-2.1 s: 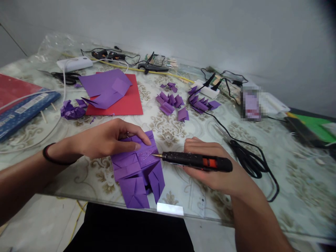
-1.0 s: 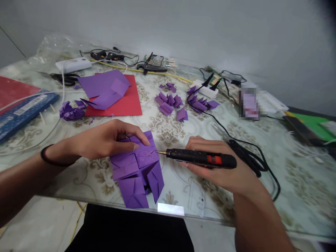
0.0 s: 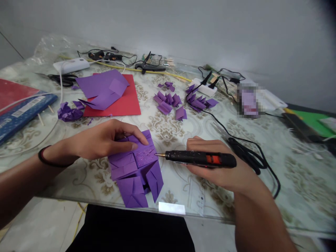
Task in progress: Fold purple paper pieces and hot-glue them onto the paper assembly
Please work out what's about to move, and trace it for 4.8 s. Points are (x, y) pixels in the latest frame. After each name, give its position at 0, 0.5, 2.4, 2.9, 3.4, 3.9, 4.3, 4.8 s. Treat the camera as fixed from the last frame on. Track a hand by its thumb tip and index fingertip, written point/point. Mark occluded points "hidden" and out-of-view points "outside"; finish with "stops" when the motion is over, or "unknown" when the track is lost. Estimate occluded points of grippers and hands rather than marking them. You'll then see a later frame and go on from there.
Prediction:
black hot glue gun with orange switch: (200, 158) (200, 158) hidden (216, 134) stops
small folded purple paper piece: (181, 114) (181, 114) (181, 114) (181, 114) (171, 112) (163, 134) (135, 157) (123, 158)

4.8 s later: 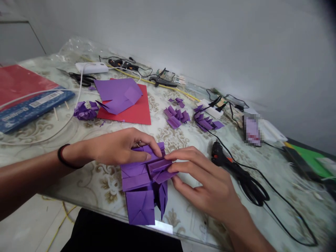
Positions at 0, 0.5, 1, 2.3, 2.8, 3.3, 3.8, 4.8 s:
purple paper assembly: (145, 181) (145, 180) (145, 180) (154, 176) (155, 177) (154, 176) (154, 185) (153, 182)
small folded purple paper piece: (161, 171) (160, 168) (161, 168) (173, 170) (174, 171) (170, 169) (167, 175) (168, 173)
left hand: (153, 157)/(162, 158) (153, 157)/(162, 159) (153, 157)/(162, 159) (157, 162)/(160, 157) (160, 164)/(160, 155) (159, 162)/(161, 137) (154, 175)/(144, 172) (156, 174)/(148, 160)
right hand: (176, 168)/(170, 174) (172, 168)/(167, 173) (172, 169)/(167, 173) (163, 164)/(171, 174) (162, 162)/(177, 174) (158, 162)/(170, 175) (154, 169)/(174, 181) (153, 165)/(171, 180)

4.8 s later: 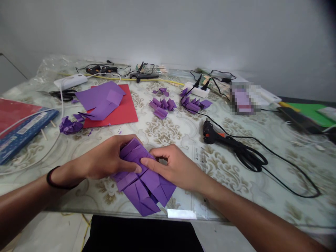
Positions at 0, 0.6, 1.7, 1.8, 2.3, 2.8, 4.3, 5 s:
left hand: (145, 169)/(136, 158) (145, 162)/(145, 139) (137, 149)/(136, 154) (136, 148)/(135, 153) (137, 149)/(143, 148) (140, 158)/(147, 162) (139, 159)/(145, 159) (140, 158)/(144, 158)
right hand: (139, 162)/(160, 171) (142, 159)/(145, 154) (157, 159)/(152, 163) (158, 160)/(153, 164) (159, 160)/(154, 165) (158, 159)/(153, 164) (153, 165)/(153, 164) (148, 162)/(151, 163)

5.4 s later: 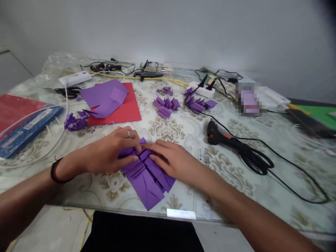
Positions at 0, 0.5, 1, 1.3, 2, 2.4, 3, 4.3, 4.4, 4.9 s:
purple paper assembly: (147, 172) (148, 175) (147, 174) (149, 174) (150, 178) (150, 179) (149, 178) (149, 167) stops
left hand: (136, 156)/(141, 156) (140, 152)/(136, 149) (131, 144)/(132, 147) (130, 142)/(130, 146) (143, 153)/(141, 157) (140, 156)/(144, 154) (133, 151)/(139, 150) (130, 134)/(128, 136) (134, 136)/(130, 137) (138, 151)/(140, 147)
right hand: (150, 155)/(141, 148) (154, 155)/(148, 158) (158, 157)/(153, 162) (163, 160)/(157, 165) (154, 158)/(148, 161) (153, 161)/(149, 158) (146, 155)/(143, 151) (167, 141)/(167, 143) (164, 141)/(162, 144) (154, 149)/(151, 151)

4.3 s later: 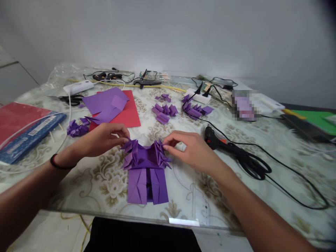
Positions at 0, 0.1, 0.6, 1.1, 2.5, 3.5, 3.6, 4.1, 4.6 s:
purple paper assembly: (148, 172) (148, 172) (147, 174) (146, 174) (143, 172) (146, 164) (145, 163) (146, 165) (143, 157)
left hand: (130, 140)/(127, 141) (133, 141)/(130, 142) (137, 156)/(139, 152) (135, 155)/(142, 152) (137, 157)/(139, 155) (131, 147)/(131, 147) (134, 149)/(137, 149) (133, 157)/(138, 153) (131, 136)/(128, 140)
right hand: (165, 146)/(165, 148) (162, 147)/(161, 149) (153, 154)/(149, 156) (152, 160)/(151, 159) (160, 166)/(159, 162) (165, 151)/(163, 147) (160, 153)/(156, 149) (158, 166)/(157, 169) (151, 171)/(145, 156)

